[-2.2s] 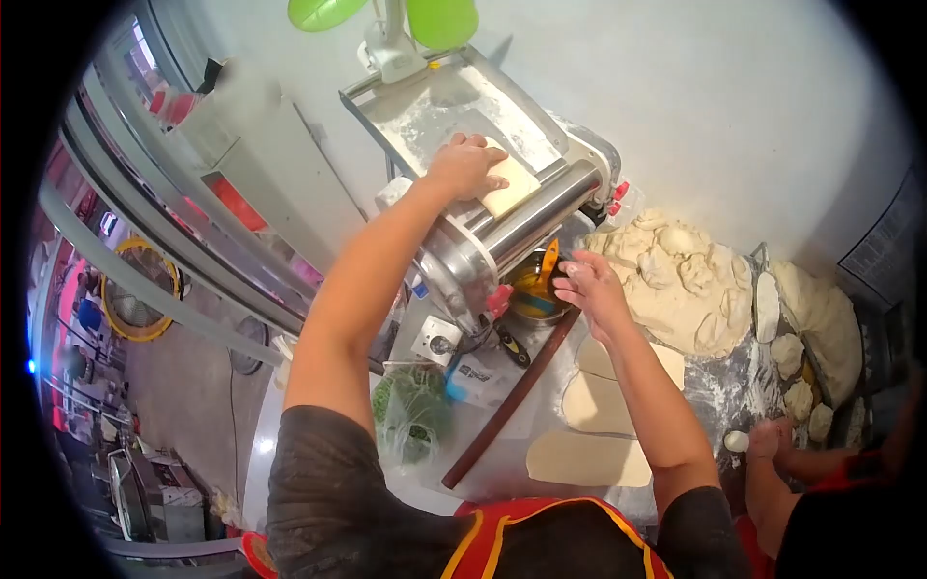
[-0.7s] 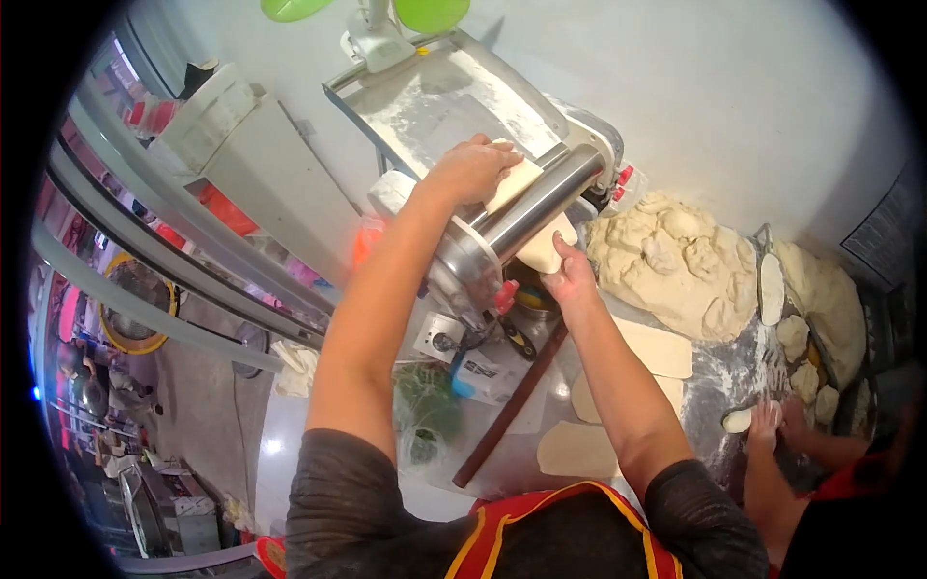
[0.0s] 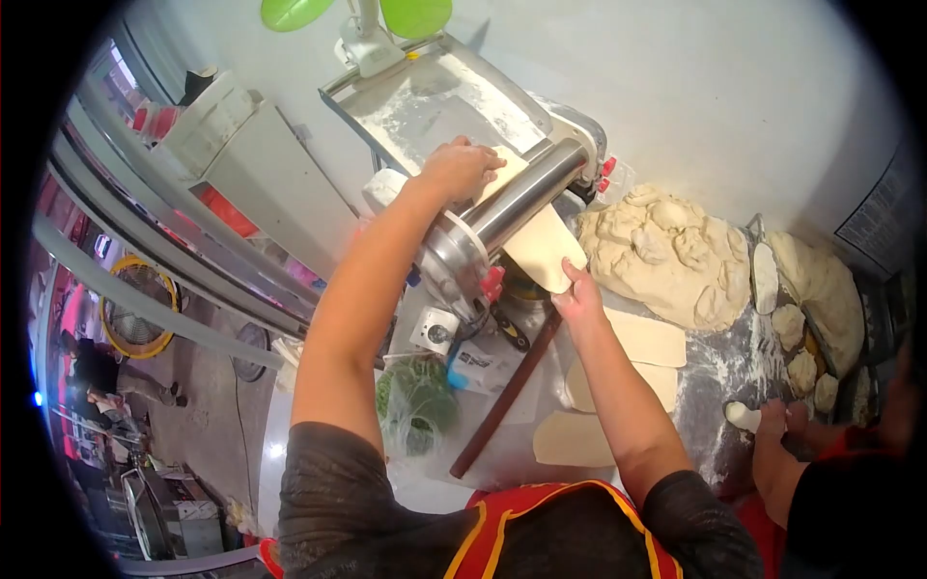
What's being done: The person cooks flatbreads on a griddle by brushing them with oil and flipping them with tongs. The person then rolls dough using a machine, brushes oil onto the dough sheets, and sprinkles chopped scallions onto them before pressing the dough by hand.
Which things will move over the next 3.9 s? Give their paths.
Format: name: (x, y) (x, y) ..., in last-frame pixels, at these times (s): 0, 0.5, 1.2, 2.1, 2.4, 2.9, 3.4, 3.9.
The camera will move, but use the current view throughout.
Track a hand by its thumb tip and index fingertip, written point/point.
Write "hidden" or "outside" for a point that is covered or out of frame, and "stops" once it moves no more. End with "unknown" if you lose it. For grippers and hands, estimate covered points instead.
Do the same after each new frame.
flat dough sheet: (539, 239) (548, 252) (560, 270) (692, 405) (679, 418) (693, 393) (701, 392) (701, 392)
left hand: (491, 175)/(501, 165) (505, 184)/(513, 169) (554, 249)/(551, 229) (708, 344)/(716, 350) (692, 361)/(690, 357) (676, 415)/(685, 391) (414, 324)/(416, 310) (431, 340)/(430, 320)
right hand: (563, 257)/(564, 243) (579, 277)/(580, 265) (614, 310)/(609, 296) (701, 450)/(703, 441) (694, 464)/(695, 456) (678, 437)/(698, 413) (654, 415)/(667, 391) (609, 357)/(615, 334)

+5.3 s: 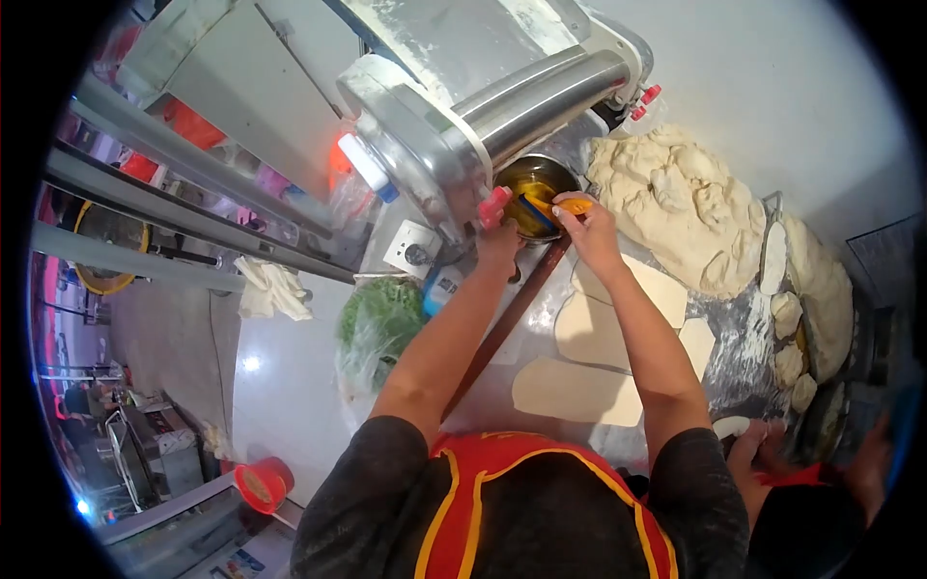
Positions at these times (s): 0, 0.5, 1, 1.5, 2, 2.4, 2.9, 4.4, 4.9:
metal pot of oil: (535, 198) (541, 223) (559, 286) (576, 320) (577, 330) (570, 322) (528, 317) (531, 289) (528, 290)
orange and blue pastry brush: (553, 210) (575, 224) (573, 288) (593, 317) (601, 329) (645, 325) (662, 294) (697, 379) (705, 357)
left hand: (512, 222)/(513, 223) (508, 245)/(509, 249) (515, 296)/(518, 303) (530, 325)/(533, 337) (532, 333)/(538, 341) (525, 330)/(527, 335) (481, 336)/(484, 343) (478, 306)/(481, 311) (477, 309)/(476, 314)
right hand: (560, 211)/(561, 203) (586, 231)/(587, 219) (586, 311)/(577, 299) (607, 351)/(592, 341) (612, 365)/(600, 356) (657, 352)/(661, 340) (674, 305)/(674, 297) (703, 398)/(705, 391) (715, 354)/(716, 352)

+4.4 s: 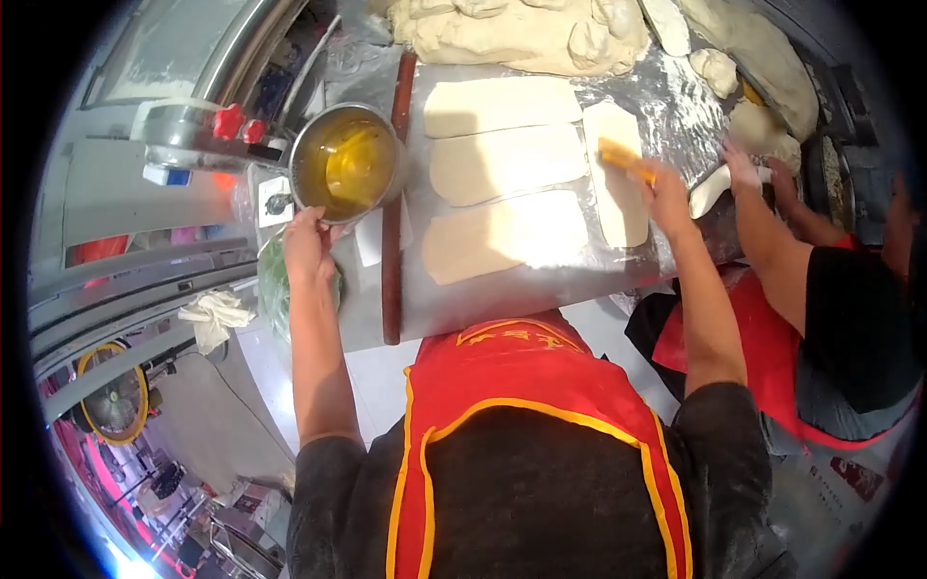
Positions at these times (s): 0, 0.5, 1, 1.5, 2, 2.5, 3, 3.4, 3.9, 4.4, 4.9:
metal pot of oil: (348, 162) (349, 165) (335, 199) (340, 205) (345, 210) (341, 211) (345, 210) (347, 208) (355, 202) (366, 185) (363, 160)
orange and blue pastry brush: (624, 159) (624, 134) (444, 94) (610, 97) (581, 141) (430, 186) (506, 214) (606, 208) (648, 138) (642, 229) (483, 62)
left hand: (317, 208)/(321, 210) (321, 212)/(321, 216) (313, 246)/(314, 254) (318, 252)/(319, 259) (322, 256)/(324, 259) (318, 257)/(321, 258) (319, 255)/(322, 258) (321, 252)/(323, 254) (325, 246)/(327, 251) (333, 230)/(336, 234) (333, 203)/(337, 205)
right hand: (638, 175)/(637, 166) (626, 121)/(630, 120) (436, 99)/(434, 82) (621, 74)/(617, 82) (588, 126)/(585, 130) (415, 190)/(415, 181) (505, 199)/(507, 199) (614, 197)/(613, 198) (658, 139)/(658, 137) (659, 236)/(658, 228) (483, 34)/(476, 30)

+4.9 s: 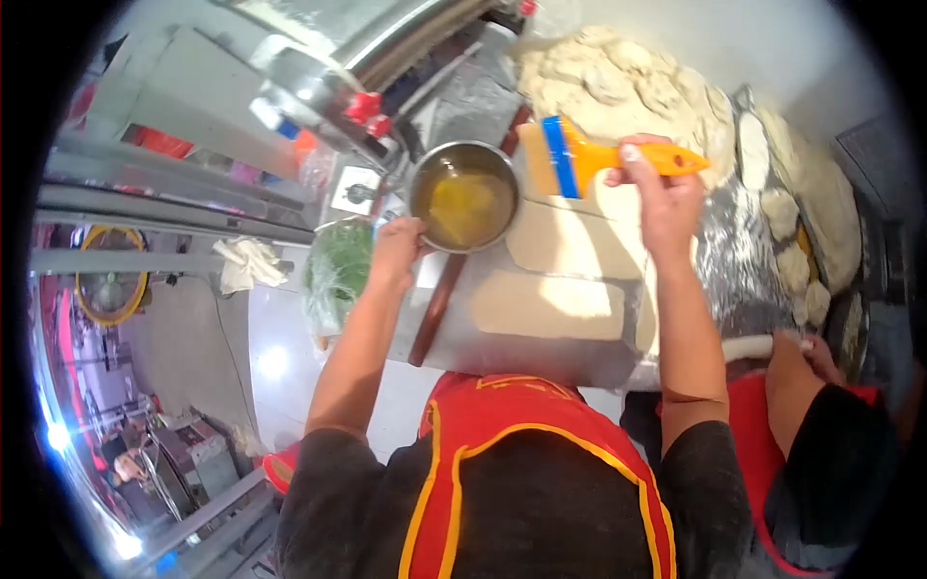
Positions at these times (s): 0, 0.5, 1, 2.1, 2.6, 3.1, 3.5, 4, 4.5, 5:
metal pot of oil: (465, 197) (460, 130) (465, 115) stops
orange and blue pastry brush: (601, 156) (466, 108) stops
left hand: (422, 223)/(426, 227) (427, 152)/(430, 156) (440, 137)/(440, 140) (444, 169)/(447, 173) (349, 315)/(343, 304) (402, 301)/(399, 285) (419, 284)/(417, 270) (421, 266)/(415, 249) stops
right hand: (628, 152)/(622, 144) (548, 106)/(548, 102) (601, 152)/(598, 145) (617, 155)/(643, 132) (483, 192)/(472, 180) (409, 229)/(403, 225) (412, 217)/(409, 219) (655, 214)/(654, 211) (645, 194)/(643, 192) (609, 238)/(606, 231)

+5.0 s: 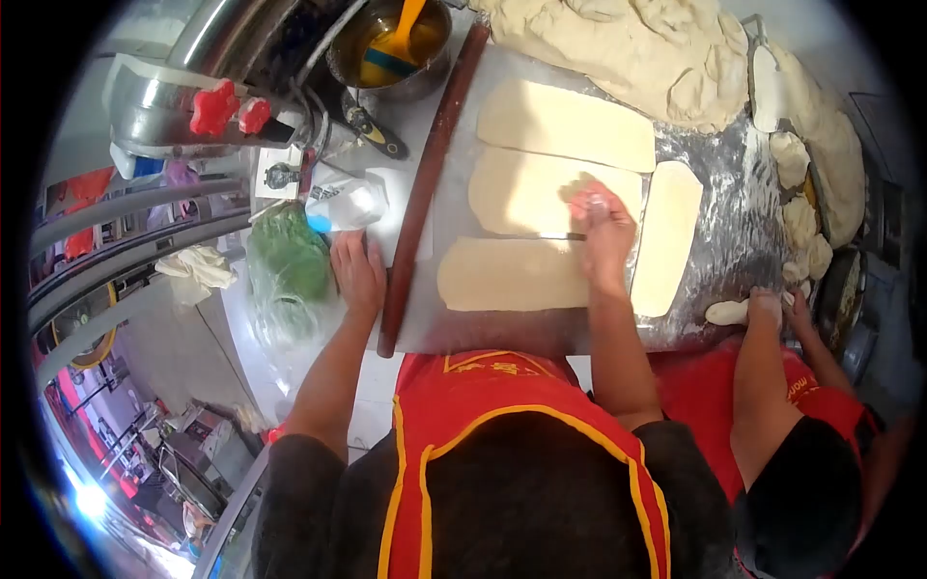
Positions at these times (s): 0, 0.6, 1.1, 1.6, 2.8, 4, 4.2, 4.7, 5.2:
right hand: (600, 193)/(596, 184) (632, 241)/(631, 232) (558, 287)/(553, 279) (606, 283)/(604, 274) (661, 243)/(664, 221) (612, 221)/(609, 210) (693, 237)/(689, 237) (713, 229)/(711, 226) (597, 113)/(597, 114)

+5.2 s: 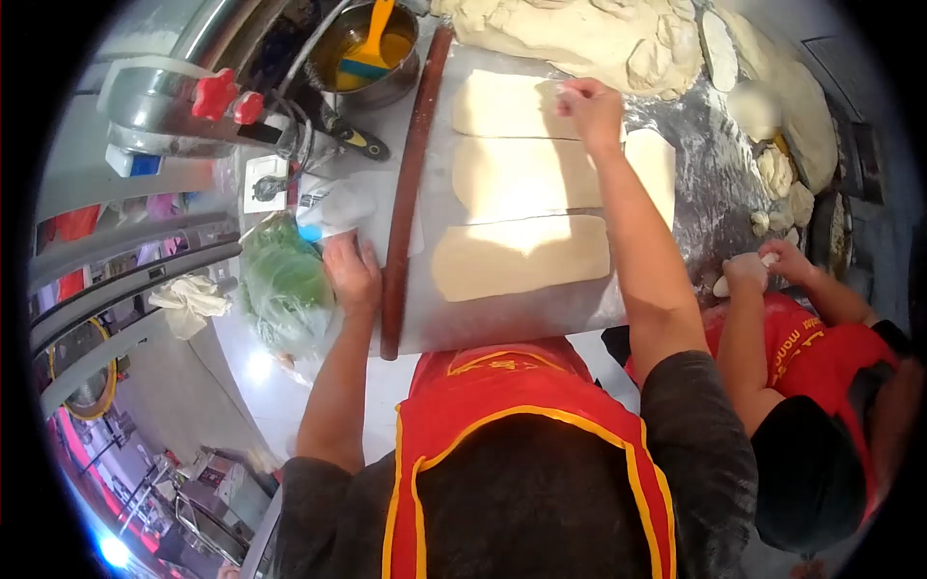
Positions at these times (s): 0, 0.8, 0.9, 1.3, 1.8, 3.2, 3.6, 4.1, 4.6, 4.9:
handful of chopped scallions: hidden hidden hidden hidden hidden (293, 329) (495, 159) (539, 102) (512, 154) (519, 170)
left hand: (366, 244)/(352, 229) (366, 247)/(350, 232) (366, 247)/(352, 233) (364, 248)/(348, 235) (296, 361)/(290, 348) (267, 396)/(251, 388) (366, 283)/(362, 265) (371, 250)/(359, 223) stops
right hand: (562, 89)/(562, 91) (578, 229)/(571, 224) (563, 247)/(562, 244) (471, 227)/(461, 224) (298, 336)/(279, 333) (276, 324)/(283, 326) (490, 147)/(495, 158) (539, 111)/(546, 98) (503, 178)/(508, 157) (531, 178)/(537, 170)

